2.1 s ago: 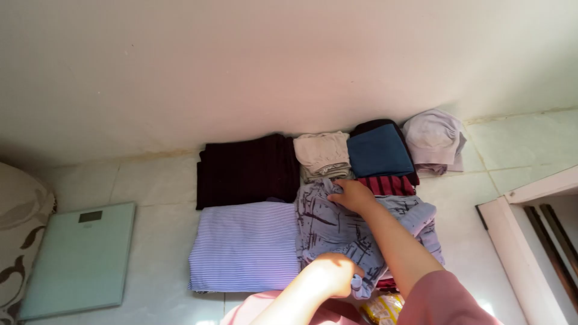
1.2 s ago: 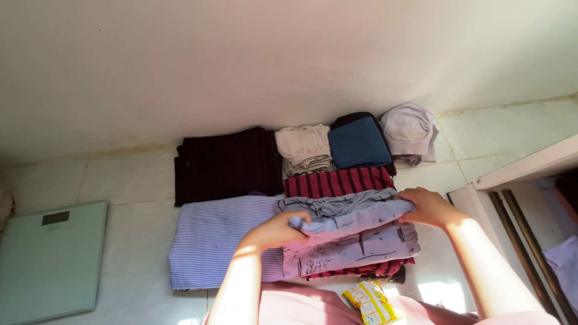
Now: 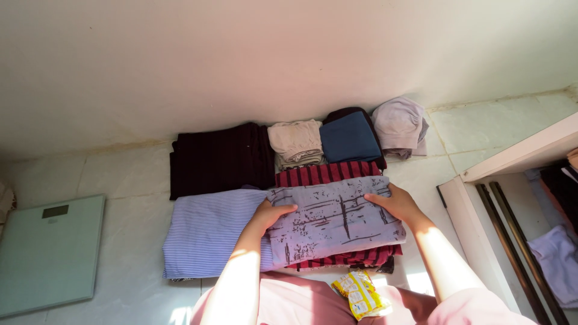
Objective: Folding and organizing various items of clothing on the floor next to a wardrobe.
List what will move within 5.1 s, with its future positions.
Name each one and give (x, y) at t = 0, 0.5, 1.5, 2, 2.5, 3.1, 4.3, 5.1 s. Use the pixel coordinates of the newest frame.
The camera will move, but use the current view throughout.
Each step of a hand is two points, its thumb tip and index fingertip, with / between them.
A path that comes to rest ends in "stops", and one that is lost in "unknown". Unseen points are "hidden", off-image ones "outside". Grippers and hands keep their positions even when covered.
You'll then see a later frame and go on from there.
lavender garment with black streak print: (334, 221) (338, 230) (235, 238) (226, 230) stops
yellow snack packet: (361, 295) (361, 295) (361, 295) (361, 295) (361, 295) (361, 295) (388, 244) (382, 241)
left hand: (294, 204)/(284, 195) (301, 238)/(315, 230) (185, 236)/(174, 233) (180, 220)/(154, 216) (224, 237)/(206, 207) (242, 236)/(225, 211) (358, 220)/(384, 228) (343, 221)/(359, 215)
right hand: (368, 193)/(379, 188) (373, 221)/(363, 208) (266, 221)/(279, 203) (257, 218)/(274, 190) (234, 260)/(237, 213) (383, 295)/(366, 273) (414, 248)/(409, 238) (408, 255)/(402, 236)

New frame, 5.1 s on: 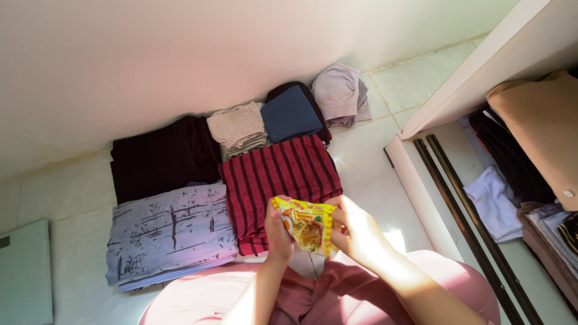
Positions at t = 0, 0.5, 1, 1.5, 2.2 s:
yellow snack packet: (305, 225) (319, 225) (317, 228) (314, 226) (311, 224)
left hand: (269, 212)/(289, 201) (314, 226)/(302, 200) (311, 231)/(300, 200) (307, 224)/(307, 208) (302, 219)/(308, 206)
right hand: (329, 234)/(323, 217) (327, 217)/(319, 194) (330, 224)/(318, 196) (326, 233)/(320, 208) (325, 236)/(319, 218)

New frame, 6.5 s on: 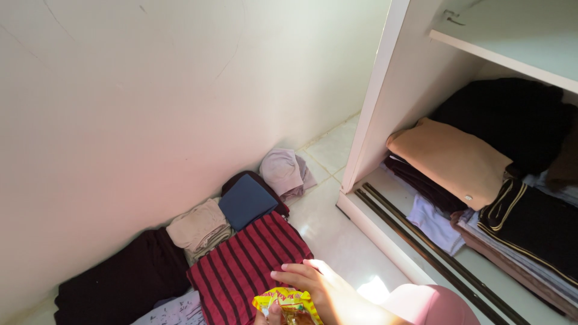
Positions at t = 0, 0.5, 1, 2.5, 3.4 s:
yellow snack packet: (289, 308) (296, 315) (297, 318) (290, 310) (303, 315)
right hand: (291, 303)/(280, 278) (292, 298)/(278, 284) (293, 308)/(276, 287) (306, 309)/(298, 296) (311, 322)/(302, 306)

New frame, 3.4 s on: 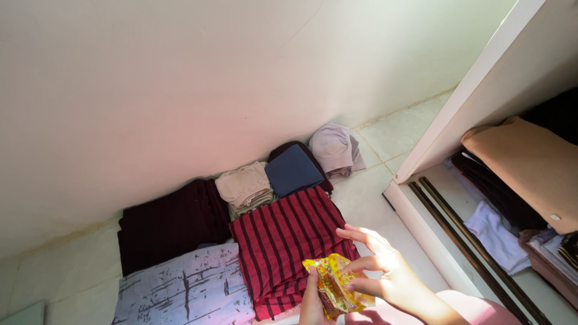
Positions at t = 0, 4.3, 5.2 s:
yellow snack packet: (338, 285) (318, 274) (314, 275)
left hand: (308, 270)/(331, 262) (300, 279)/(315, 264) (296, 276)/(309, 264)
right hand: (352, 292)/(345, 276) (393, 297)/(393, 283) (376, 270)/(367, 256)

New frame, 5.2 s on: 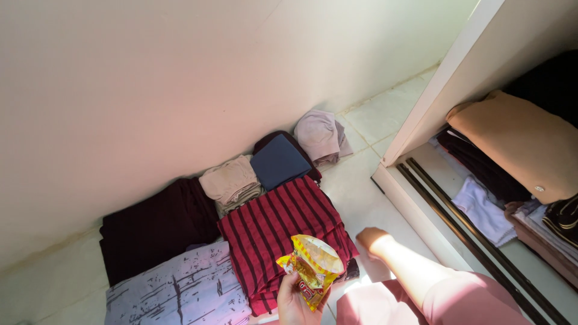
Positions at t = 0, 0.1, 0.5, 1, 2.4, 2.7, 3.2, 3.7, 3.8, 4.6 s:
yellow snack packet: (312, 269) (311, 269) (304, 268) (302, 267) (304, 266) (305, 266) (323, 275) (322, 275) (322, 276) (325, 272)
left hand: (295, 272)/(307, 258) (294, 273)/(307, 259) (287, 272)/(298, 257) (285, 272)/(295, 256) (287, 272)/(297, 258) (289, 272)/(298, 255) (307, 274)/(317, 257) (304, 274)/(315, 257) (304, 275)/(315, 258) (314, 273)/(307, 254)
right hand: (374, 257)/(364, 244) (373, 251)/(367, 237) (386, 242)/(384, 233) (385, 258)/(384, 247) (389, 239)/(387, 232) (372, 215)/(380, 207) unknown

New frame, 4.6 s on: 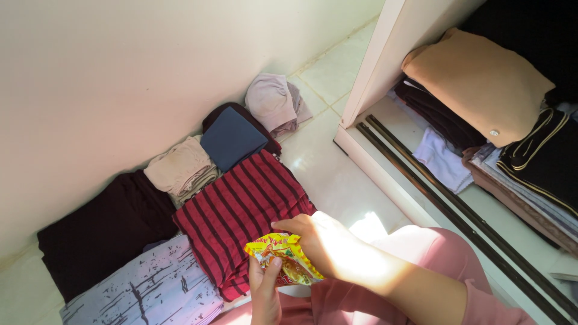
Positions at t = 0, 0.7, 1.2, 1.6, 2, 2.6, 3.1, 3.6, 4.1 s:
yellow snack packet: (285, 259) (286, 256) (286, 254) (285, 255) (286, 256) (285, 256) (283, 253) (289, 257) (304, 267)
left hand: (276, 260)/(269, 239) (269, 256)/(275, 239) (277, 254)/(274, 238) (275, 252)/(273, 237) (274, 251)/(274, 238) (274, 251)/(273, 237) (265, 250)/(272, 234) (261, 251)/(284, 230) (273, 254)/(298, 234)
right hand: (289, 253)/(277, 224) (294, 248)/(278, 221) (291, 253)/(273, 226) (288, 255)/(270, 228) (285, 255)/(267, 229) (291, 267)/(265, 236) (299, 252)/(282, 238) (311, 270)/(298, 255) (322, 292)/(306, 273)

